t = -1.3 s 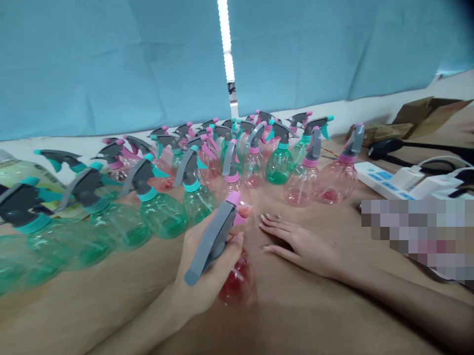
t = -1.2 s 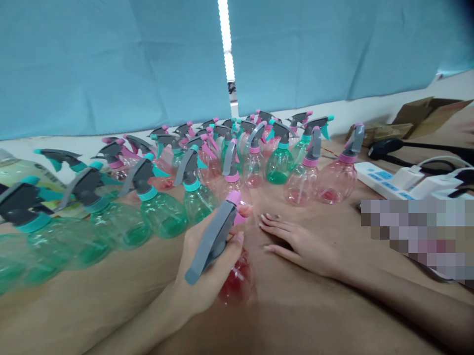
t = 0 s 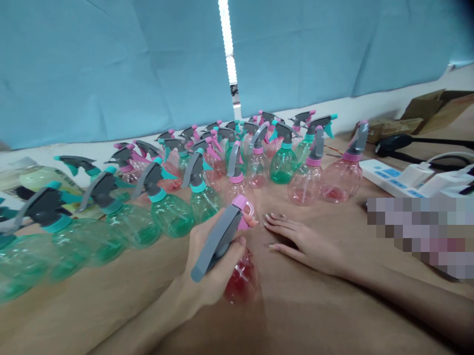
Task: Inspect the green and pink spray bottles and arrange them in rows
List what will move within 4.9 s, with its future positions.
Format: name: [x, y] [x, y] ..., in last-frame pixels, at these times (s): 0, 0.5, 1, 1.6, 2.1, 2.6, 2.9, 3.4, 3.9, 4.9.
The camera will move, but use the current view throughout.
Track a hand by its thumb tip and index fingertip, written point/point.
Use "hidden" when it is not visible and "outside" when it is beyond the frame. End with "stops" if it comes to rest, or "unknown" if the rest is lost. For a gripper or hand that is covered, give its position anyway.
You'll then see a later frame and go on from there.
left hand: [242, 239]/[254, 230] [242, 239]/[246, 235] [242, 237]/[239, 242] [240, 241]/[238, 238] [241, 240]/[245, 236] [241, 239]/[248, 231] [240, 240]/[250, 233] [244, 240]/[237, 244] [242, 243]/[238, 243] [247, 242]/[255, 233]

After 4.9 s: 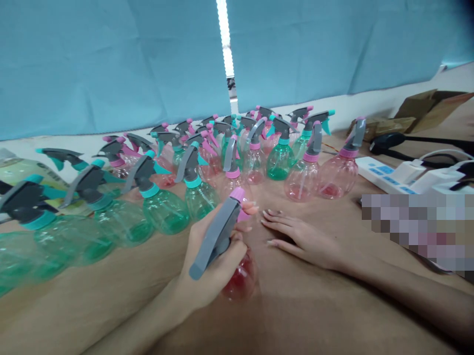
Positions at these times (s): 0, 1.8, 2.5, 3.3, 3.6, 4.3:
left hand: [243, 239]/[252, 229] [237, 229]/[239, 235] [241, 230]/[238, 238] [241, 230]/[248, 224] [240, 239]/[255, 226] [246, 230]/[250, 227]

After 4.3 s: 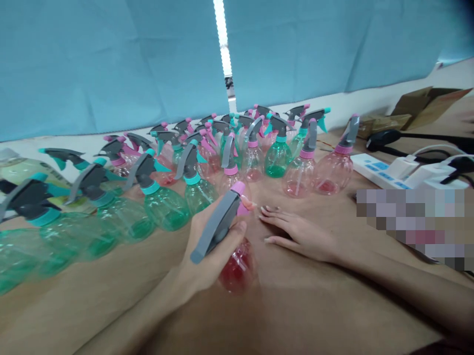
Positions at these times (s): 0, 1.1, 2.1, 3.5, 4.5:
pink spray bottle with grey trigger head: [231, 245] [287, 239] [271, 179] [265, 172] [265, 172]
pink spray bottle with grey trigger head: [301, 167] [301, 167] [301, 167] [302, 161] [281, 222]
left hand: [243, 223]/[247, 221] [298, 211]/[299, 192] [258, 244]/[267, 233] [283, 220]/[291, 214] [286, 227]/[276, 191]
right hand: [267, 243]/[258, 218] [271, 280]/[272, 233] [267, 191]/[270, 173] [297, 172]/[306, 158] [264, 258]/[275, 214]

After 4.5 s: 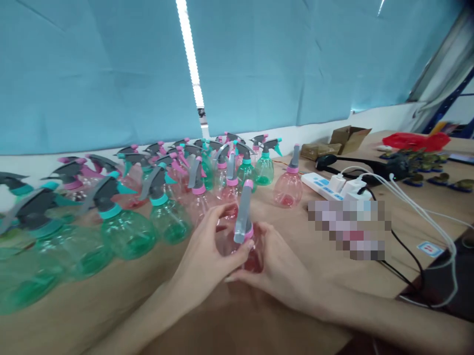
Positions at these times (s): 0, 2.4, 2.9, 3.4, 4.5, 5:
pink spray bottle with grey trigger head: [243, 237] [141, 252] [140, 255] hidden [148, 256] [148, 255]
left hand: [246, 241]/[238, 209] [185, 254]/[201, 232] [185, 254]/[193, 245] unknown
right hand: [229, 275]/[240, 231] [220, 293]/[217, 266] [219, 295]/[217, 267] [219, 294]/[217, 266] [220, 291]/[217, 266] [220, 286]/[214, 256]

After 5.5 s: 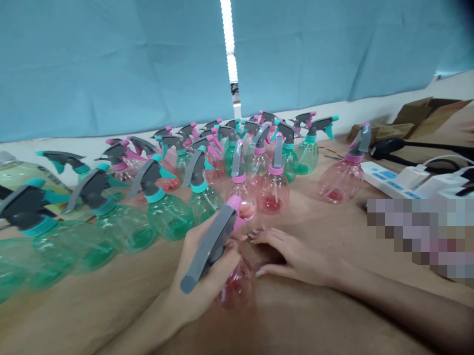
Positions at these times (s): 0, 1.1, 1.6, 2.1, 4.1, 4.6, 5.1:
left hand: [238, 244]/[230, 248] [237, 249]/[247, 240] [235, 251]/[246, 248] [234, 251]/[229, 254] [236, 255]/[253, 226] [237, 254]/[249, 251] [237, 255]/[243, 241]

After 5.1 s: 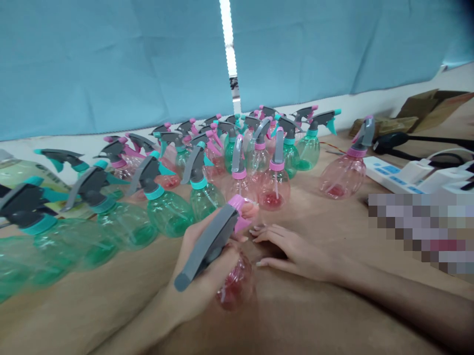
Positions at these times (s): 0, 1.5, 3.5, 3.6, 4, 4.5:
pink spray bottle with grey trigger head: [225, 265] [228, 267] [259, 251] [267, 244] [323, 221] [317, 183]
left hand: [238, 251]/[243, 238] [237, 252]/[248, 250] [261, 229]/[262, 237] unknown
right hand: [262, 267]/[254, 245] [262, 267]/[254, 244] [279, 329]/[257, 235] [281, 328]/[265, 239] [310, 268]/[304, 213] [314, 204]/[317, 176]

